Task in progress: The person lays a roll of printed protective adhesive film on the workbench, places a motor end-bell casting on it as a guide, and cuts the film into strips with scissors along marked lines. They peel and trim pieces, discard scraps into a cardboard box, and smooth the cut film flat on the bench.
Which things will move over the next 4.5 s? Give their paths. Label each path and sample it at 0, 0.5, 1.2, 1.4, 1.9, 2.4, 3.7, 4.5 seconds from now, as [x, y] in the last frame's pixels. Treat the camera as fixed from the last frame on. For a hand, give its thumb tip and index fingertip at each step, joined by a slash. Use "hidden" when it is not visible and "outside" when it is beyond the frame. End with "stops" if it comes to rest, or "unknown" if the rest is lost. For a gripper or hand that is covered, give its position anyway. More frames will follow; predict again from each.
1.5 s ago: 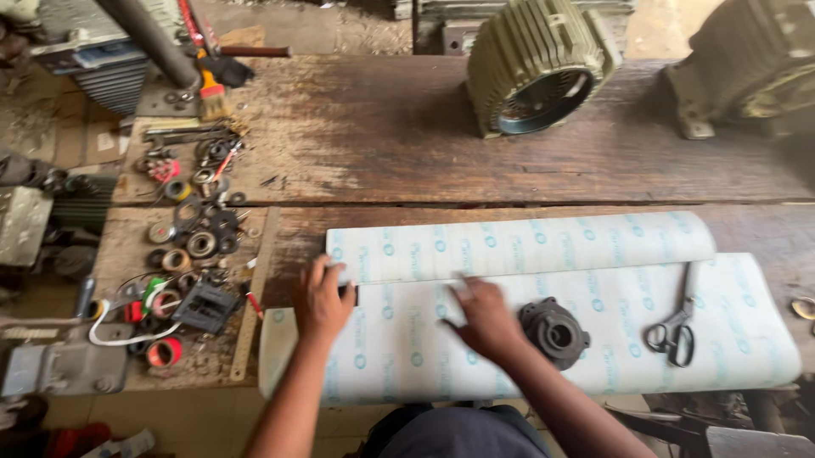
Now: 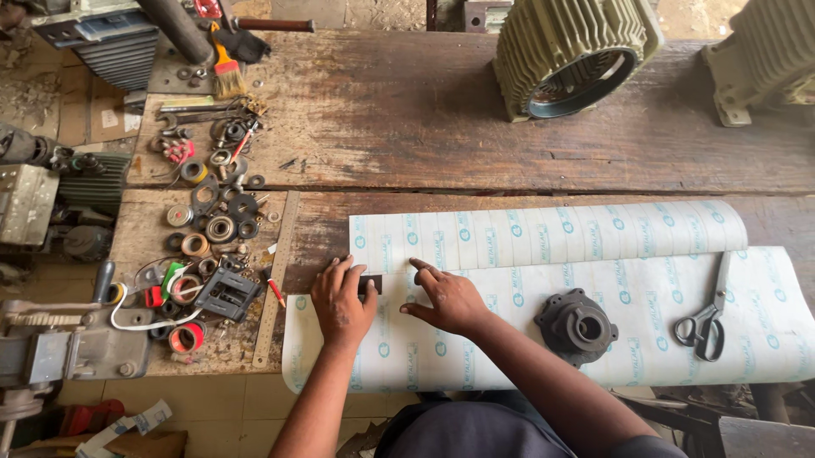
left hand: [370, 283]/[363, 268] [414, 294]/[412, 272] [446, 302]/[436, 270] [457, 301]/[444, 271] [489, 304]/[479, 273] [512, 306]/[505, 275] [520, 298]/[520, 271] [514, 290]/[517, 267]
right hand: [404, 310]/[421, 281] [426, 302]/[447, 283] [464, 291]/[473, 278] [473, 289]/[483, 276] [497, 291]/[504, 276] [511, 296]/[516, 275] [558, 296]/[572, 269] [585, 291]/[598, 265]

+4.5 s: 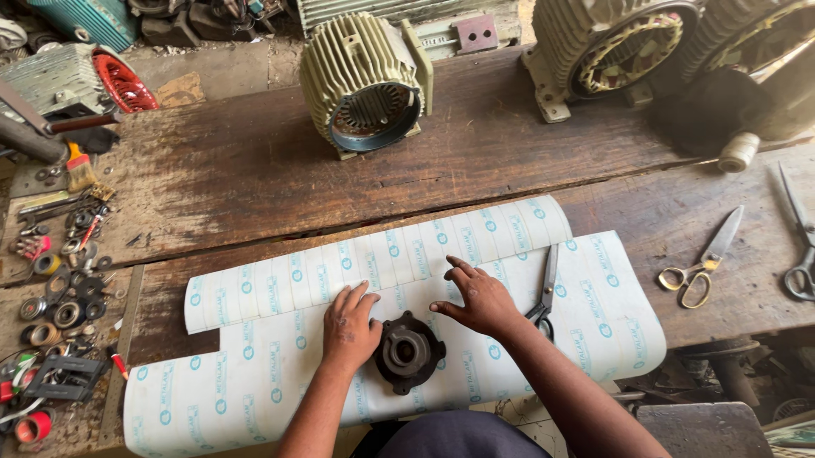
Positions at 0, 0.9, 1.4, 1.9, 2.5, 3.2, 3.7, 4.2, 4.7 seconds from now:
black-handled scissors: [545, 299] [545, 299] [545, 299] [545, 299] [545, 299] [548, 308] [584, 347] [581, 365] [564, 349]
left hand: [372, 321]/[374, 298] [373, 313]/[373, 293] [373, 312]/[372, 294] [373, 313]/[370, 293] [369, 311]/[365, 288] [459, 307]/[459, 274] [510, 296]/[494, 259] [508, 298]/[495, 271] [515, 300]/[502, 270]
right hand: [434, 311]/[452, 281] [467, 293]/[488, 266] [485, 286]/[507, 260] [499, 271]/[524, 248] [542, 249]/[566, 236] [544, 326]/[564, 317] [586, 362]/[582, 374] [583, 393]/[579, 402] [562, 367]/[556, 371]

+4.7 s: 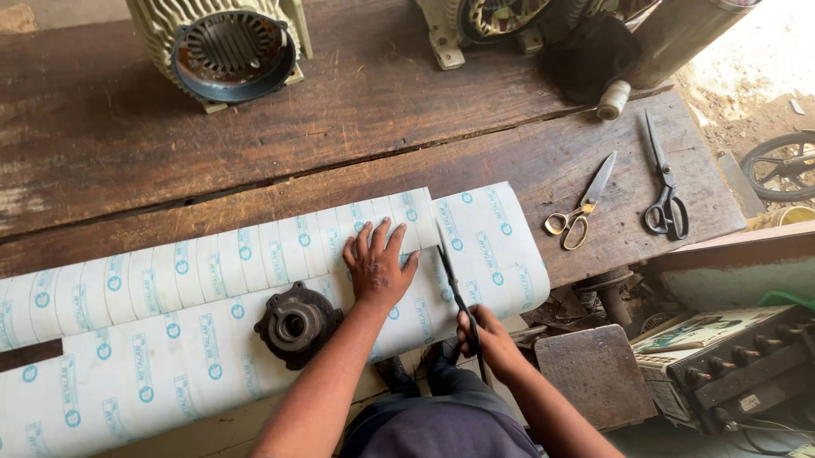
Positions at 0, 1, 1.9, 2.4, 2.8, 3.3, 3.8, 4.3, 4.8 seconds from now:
black-handled scissors: [458, 299] [444, 289] [443, 288] [444, 289] [438, 271] [436, 266] [434, 256] [434, 252] [434, 250]
right hand: [461, 315]/[458, 319] [456, 305]/[459, 316] [458, 310]/[463, 316] [457, 315]/[464, 318] [454, 288]/[460, 299] [452, 291]/[462, 297] [449, 280]/[455, 289] [447, 274]/[456, 283] [444, 265]/[455, 273]

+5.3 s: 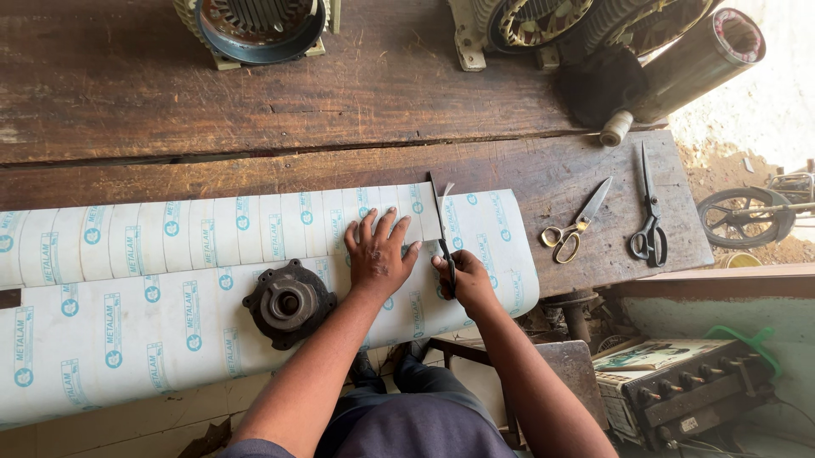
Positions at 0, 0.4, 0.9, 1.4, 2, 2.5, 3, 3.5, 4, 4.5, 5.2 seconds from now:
black-handled scissors: [443, 243] [495, 246] [521, 274] [507, 289] [581, 335] [540, 304] [464, 246] [386, 311] outside outside outside
thin film sliver: [444, 197] [444, 197] [444, 197] [444, 197] [485, 239] hidden hidden hidden hidden hidden hidden
left hand: [416, 245]/[404, 219] [412, 246]/[403, 218] [408, 246]/[399, 218] [406, 246]/[399, 217] [479, 262]/[466, 237] [490, 373]/[493, 368] [424, 343]/[416, 324] [347, 355]/[330, 322] outside outside outside
right hand: [435, 255]/[444, 265] [488, 257]/[491, 267] [511, 287]/[514, 297] [494, 316]/[519, 317] [564, 378]/[587, 379] [530, 345]/[552, 340] [461, 279]/[484, 265] [403, 354]/[403, 320] outside outside outside

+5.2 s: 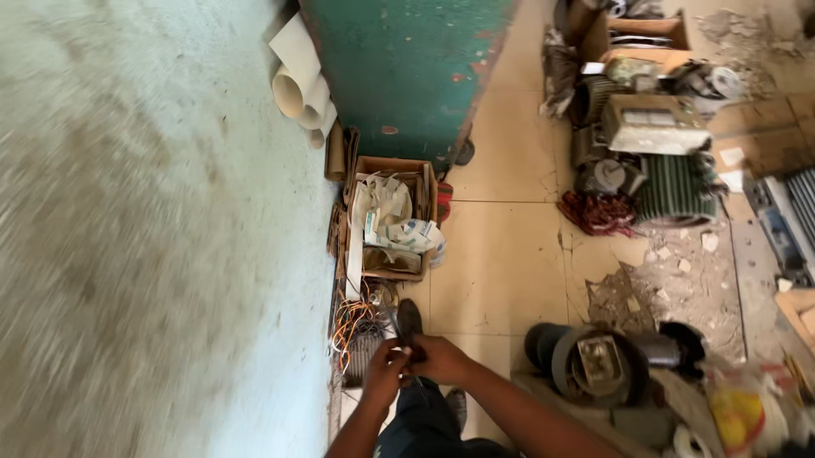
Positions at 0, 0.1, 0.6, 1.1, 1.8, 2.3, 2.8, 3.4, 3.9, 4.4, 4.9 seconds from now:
black-handled scissors: [400, 341] [410, 323] [418, 263] [438, 299] [430, 297] [430, 300] [437, 302] [431, 296] [493, 455] outside outside
short cream rectangular piece of printed film: hidden hidden hidden hidden [390, 213] [389, 210] [387, 207] [378, 219] [477, 392] outside outside
narrow plain white strip: [355, 254] [355, 254] [355, 254] [355, 223] [357, 232] [357, 229] [357, 229] hidden hidden hidden hidden
left hand: [410, 347]/[408, 342] [422, 322]/[414, 323] [391, 254]/[383, 257] [363, 227]/[360, 224] [363, 270]/[350, 253] [397, 229]/[389, 219] [404, 235]/[404, 225] [367, 240]/[373, 219] [461, 435]/[481, 448] outside outside
right hand: [403, 369]/[409, 353] [412, 346]/[416, 334] [412, 289]/[419, 284] [432, 315]/[440, 314] [428, 315]/[436, 315] [427, 319]/[435, 317] [430, 318]/[439, 318] [418, 314]/[426, 312] outside outside outside

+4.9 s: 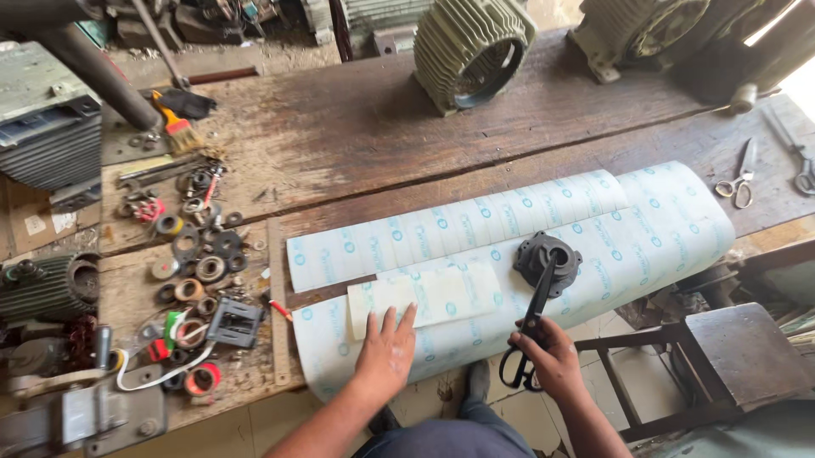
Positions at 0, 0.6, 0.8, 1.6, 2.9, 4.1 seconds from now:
black-handled scissors: [532, 321] [525, 243] [543, 214] [598, 208] [595, 220] [595, 220]
short cream rectangular piece of printed film: [423, 299] [426, 291] [427, 290] [432, 293] [412, 248] [405, 251]
left hand: [404, 349]/[406, 321] [436, 342]/[418, 326] [400, 331]/[367, 317] [382, 319]/[359, 310] [336, 289]/[331, 270] [342, 282]/[340, 264]
right hand: [518, 336]/[519, 324] [516, 260]/[517, 230] [545, 237]/[539, 208] [590, 217]/[594, 200] [402, 271]/[390, 251] [388, 277]/[391, 249]

